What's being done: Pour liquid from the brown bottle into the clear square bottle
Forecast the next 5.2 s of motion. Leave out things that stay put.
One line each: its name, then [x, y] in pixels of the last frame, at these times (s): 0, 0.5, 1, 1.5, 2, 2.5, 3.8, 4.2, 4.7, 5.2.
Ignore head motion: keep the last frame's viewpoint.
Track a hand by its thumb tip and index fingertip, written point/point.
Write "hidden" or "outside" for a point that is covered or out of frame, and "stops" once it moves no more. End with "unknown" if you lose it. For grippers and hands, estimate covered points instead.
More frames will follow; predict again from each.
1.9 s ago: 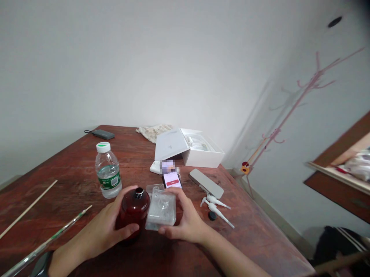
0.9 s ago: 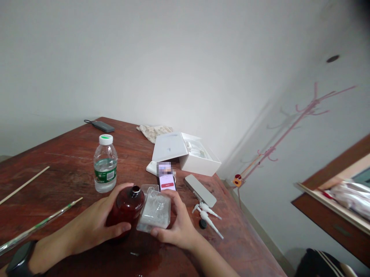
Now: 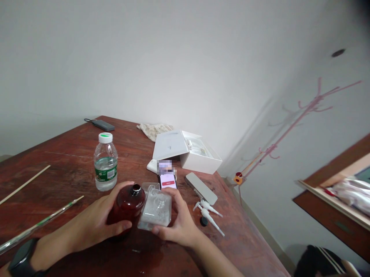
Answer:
right hand: [149, 239]/[159, 194] [150, 239]/[159, 194] [150, 238]/[159, 194] [150, 238]/[159, 194] [150, 239]/[159, 194] [150, 239]/[160, 194] [150, 239]/[159, 193] [150, 239]/[159, 193] [151, 239]/[160, 193] [153, 237]/[167, 190]

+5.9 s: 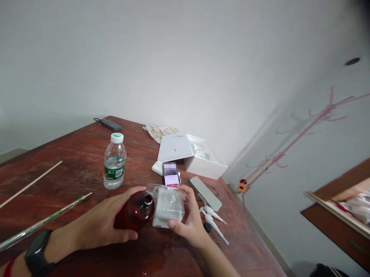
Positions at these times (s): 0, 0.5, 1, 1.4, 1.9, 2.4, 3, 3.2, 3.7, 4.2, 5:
left hand: [135, 240]/[144, 190] [138, 237]/[145, 188] [136, 234]/[144, 187] [137, 232]/[143, 186] [135, 230]/[142, 186] [133, 242]/[145, 189] [133, 239]/[144, 184] [132, 242]/[145, 184] [135, 240]/[147, 185] [135, 238]/[145, 183] [138, 250]/[148, 188]

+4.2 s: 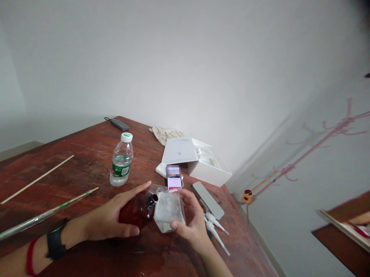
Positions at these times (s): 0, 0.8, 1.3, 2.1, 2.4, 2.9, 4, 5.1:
round brown bottle: [138, 210] [138, 215] [140, 222] [140, 222] [140, 223] [139, 223] stops
clear square bottle: [169, 211] [175, 213] [178, 220] [178, 215] [178, 216] [177, 215] stops
left hand: [137, 235]/[149, 183] [139, 247]/[152, 188] [140, 260]/[156, 195] [139, 261]/[154, 196] stops
right hand: [170, 226]/[176, 192] [175, 229]/[176, 191] [177, 242]/[180, 202] [178, 240]/[179, 200] [179, 242]/[179, 199] [178, 241]/[177, 201] [176, 243]/[174, 201] [176, 242]/[175, 198]

